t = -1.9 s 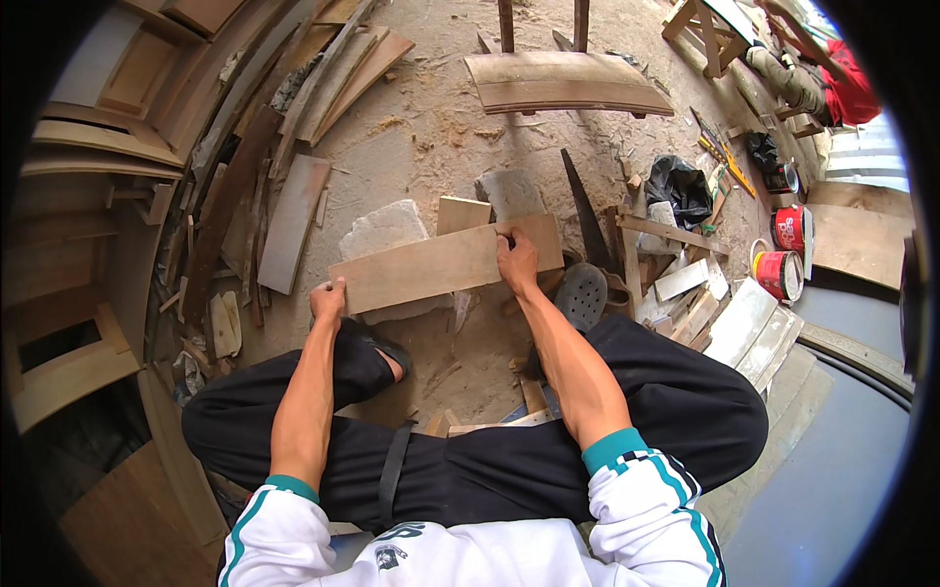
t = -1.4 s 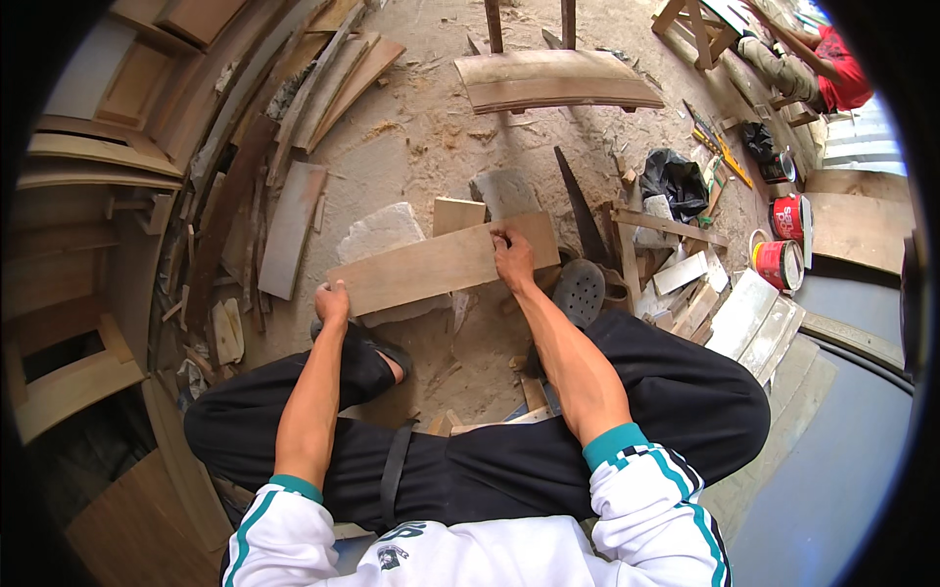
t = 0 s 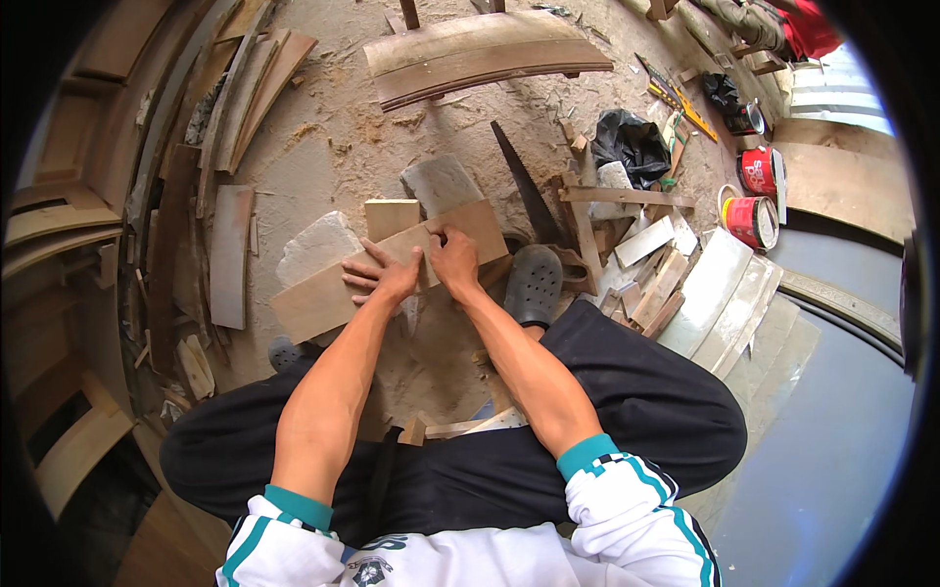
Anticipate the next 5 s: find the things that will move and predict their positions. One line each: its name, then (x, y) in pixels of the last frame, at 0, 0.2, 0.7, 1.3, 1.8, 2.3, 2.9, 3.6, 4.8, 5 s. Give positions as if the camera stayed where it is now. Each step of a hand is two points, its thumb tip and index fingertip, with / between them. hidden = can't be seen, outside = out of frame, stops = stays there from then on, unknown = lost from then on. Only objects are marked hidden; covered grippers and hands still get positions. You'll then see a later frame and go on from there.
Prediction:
right hand: (437, 235)/(437, 233) (437, 232)/(437, 232) (441, 254)/(442, 249) (455, 246)/(456, 246) (434, 234)/(436, 232) (474, 321)/(474, 319) (439, 227)/(438, 225) (438, 241)/(438, 237) (469, 313)/(470, 311) (471, 335)/(470, 332)

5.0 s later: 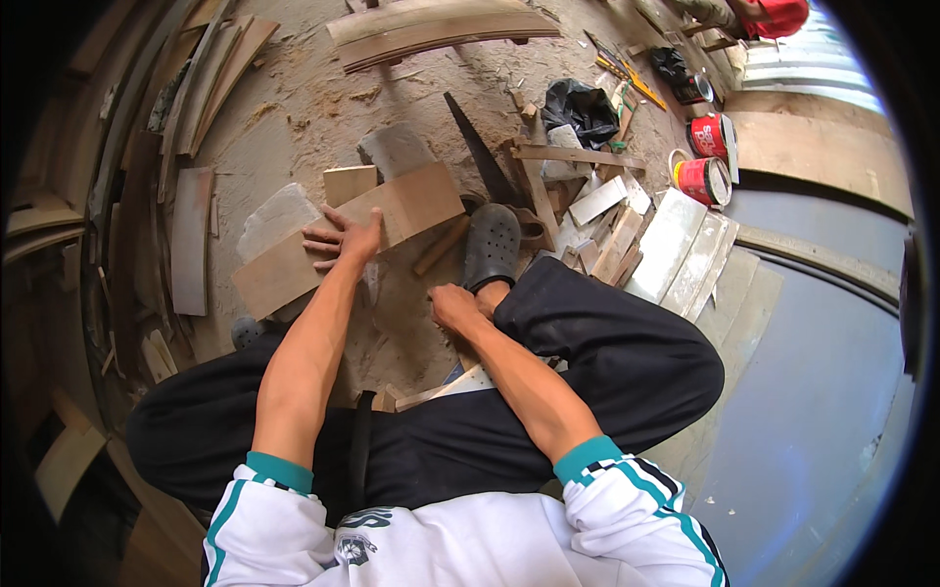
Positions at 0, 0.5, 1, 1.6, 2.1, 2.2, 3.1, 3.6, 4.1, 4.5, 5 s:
long wooden plank with one brown face: (423, 197) (423, 197) (423, 197) (423, 197) (423, 197) (423, 197) (322, 225) (377, 158) (401, 153) (341, 151) (355, 172)
shorter light wooden plank: (311, 255) (323, 246) (319, 285) (347, 324) (361, 324) (374, 320) (379, 322) stops
small square wood block: (350, 185) (350, 185) (350, 185) (350, 185) (350, 185) (350, 185) (350, 185) (350, 197) (366, 195) (217, 281) (222, 336)
left hand: (380, 209)/(319, 209) (352, 273)/(328, 208) (333, 309)/(337, 250) (365, 328)/(384, 293) (401, 324)/(395, 286) (372, 291)/(352, 260) (217, 265)/(218, 270) (347, 221)/(326, 195) (366, 189)/(358, 174) (202, 280)/(195, 287) (359, 333)/(346, 296)
right hand: (434, 301)/(433, 299) (425, 289)/(423, 286) (429, 281)/(427, 277) (430, 231)/(438, 238) (401, 270)/(419, 274) (401, 276)/(424, 278) (391, 229)/(381, 189) (444, 191)/(433, 162) (474, 195)/(464, 166) (400, 196)/(397, 172) (401, 213)/(401, 191)

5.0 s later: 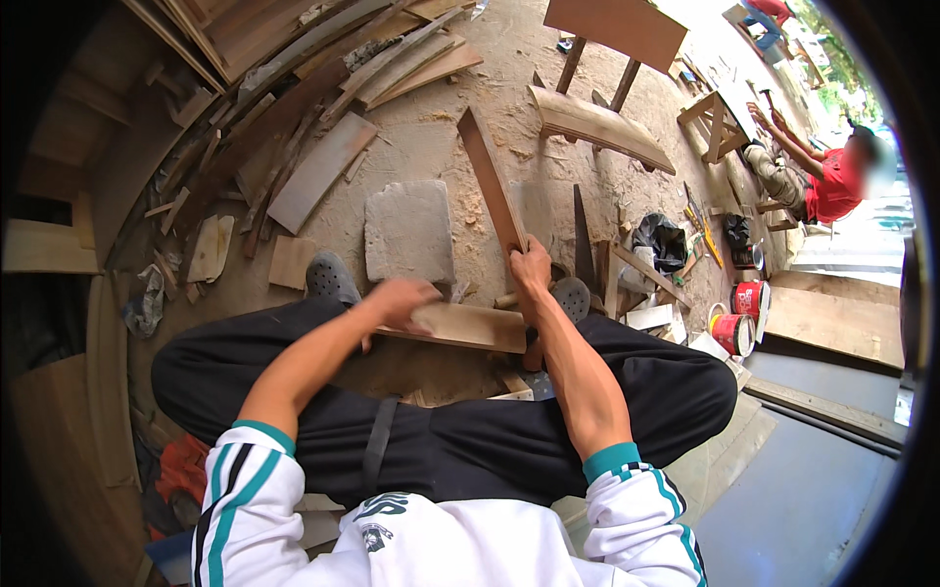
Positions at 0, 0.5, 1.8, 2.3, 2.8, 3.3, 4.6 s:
long wooden plank with one brown face: (499, 198) (531, 208) (470, 262) (466, 288) (463, 283) (470, 276) (473, 275)
shorter light wooden plank: (452, 324) (456, 284) (328, 175) stops
claw hammer with wooden handle: (511, 299) (511, 299) (511, 299) (539, 292) (532, 295) (578, 278) (481, 172)
left hand: (428, 325)/(434, 289) (411, 289)/(424, 271) (448, 237)/(436, 204) (473, 267)/(462, 221) (471, 271)/(458, 226) (476, 271)/(469, 225) (476, 275)/(469, 232)
right hand: (515, 248)/(520, 233) (537, 237)/(550, 234) (469, 292)/(485, 289) (509, 293)/(522, 293) (519, 302)/(517, 291) (571, 274)/(574, 267) (480, 125)/(482, 142)

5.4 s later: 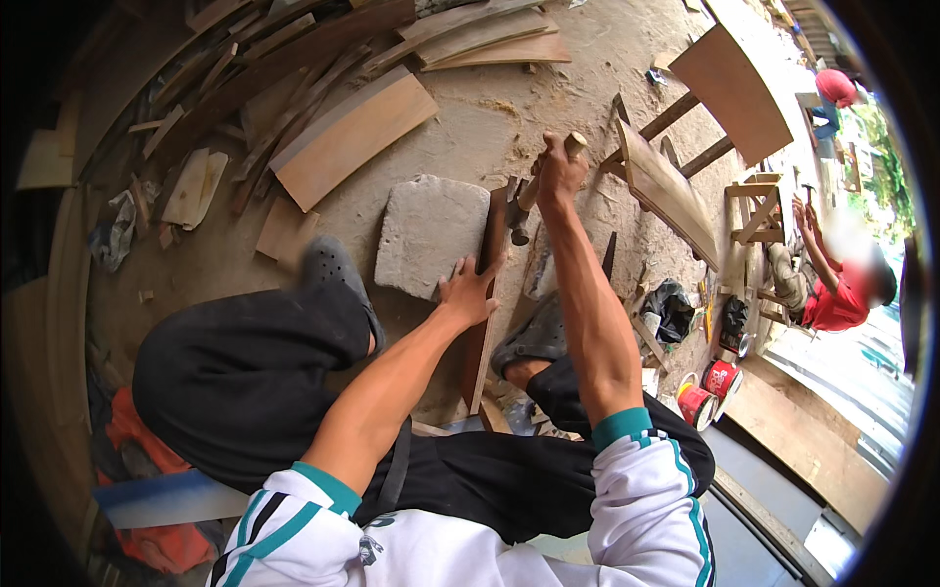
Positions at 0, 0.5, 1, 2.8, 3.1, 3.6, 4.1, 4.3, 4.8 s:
long wooden plank with one brown face: (485, 298) (486, 298) (486, 299) (487, 320) (487, 320) (483, 308) (472, 299) stops
claw hammer with wooden handle: (535, 188) (533, 200) (536, 217) (582, 362) (588, 360) (650, 359) (652, 358) (649, 350) (644, 346)
left hand: (496, 305)/(504, 256) (494, 306)/(503, 256) (495, 306)/(496, 254) (547, 290)/(546, 297) (573, 315)/(565, 322) (492, 282)/(475, 247) (478, 303)/(450, 259) (476, 301)/(450, 258) (480, 311)/(457, 297)
right hand: (550, 136)/(549, 151) (544, 163)/(541, 180) (548, 193)/(543, 210) (594, 321)/(592, 323) (590, 328)/(587, 324) (665, 326)/(663, 333) (674, 327)/(671, 329) (683, 313)/(682, 316) (656, 308)/(653, 312)

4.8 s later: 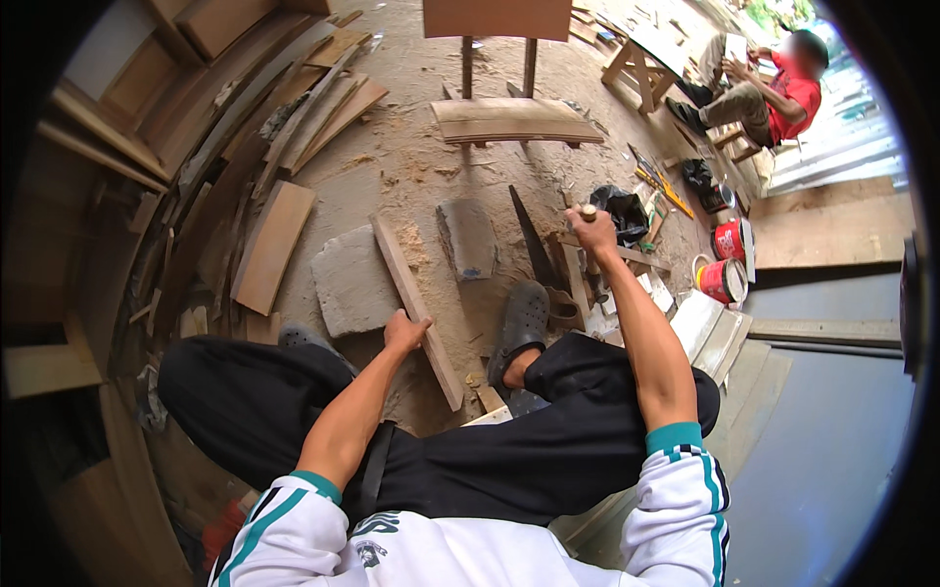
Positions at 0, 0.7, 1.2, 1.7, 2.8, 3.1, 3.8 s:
long wooden plank with one brown face: (417, 311) (385, 286) (315, 280) (311, 261) (348, 254) (349, 261) (358, 267)
claw hammer with wooden handle: (590, 252) (512, 247) (443, 312) (481, 310) (516, 224) stops
left hand: (429, 318)/(410, 319) (368, 285)/(365, 286) (282, 272)/(292, 272) (283, 265)/(290, 269) (317, 256)/(322, 259) (318, 258)/(324, 262) (329, 266)/(333, 270)
right hand: (568, 211)/(574, 218) (511, 198)/(512, 223) (448, 269)/(444, 284) (480, 294)/(494, 311) (520, 239)/(534, 227) (516, 262)/(522, 260) (565, 296)/(567, 294)

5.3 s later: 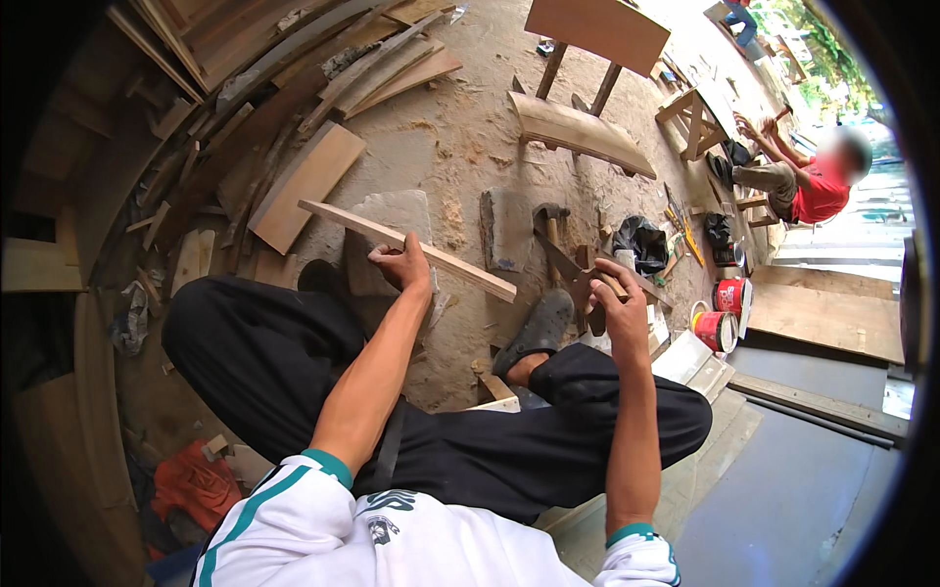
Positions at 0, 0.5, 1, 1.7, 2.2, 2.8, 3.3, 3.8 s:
long wooden plank with one brown face: (408, 247) (427, 221) (432, 221) (410, 249) (399, 270) (401, 273) (408, 246) (422, 243)
hand saw with dark blade: (576, 276) (595, 277) (591, 271) (577, 254) (572, 268) (573, 276) (590, 280) (610, 261)
left hand: (412, 234)/(383, 248) (450, 208)/(398, 181) (438, 258)/(438, 212) (418, 258)/(421, 245) (393, 287)/(402, 281) (401, 308)/(424, 259) (418, 275)/(431, 217) (444, 276)/(438, 222)
right hand: (593, 283)/(596, 264) (622, 273)/(623, 258) (613, 269)/(613, 255) (604, 259)/(604, 247) (595, 270)/(597, 256) (590, 286)/(592, 271) (616, 278)/(616, 267) (648, 247)/(641, 234)

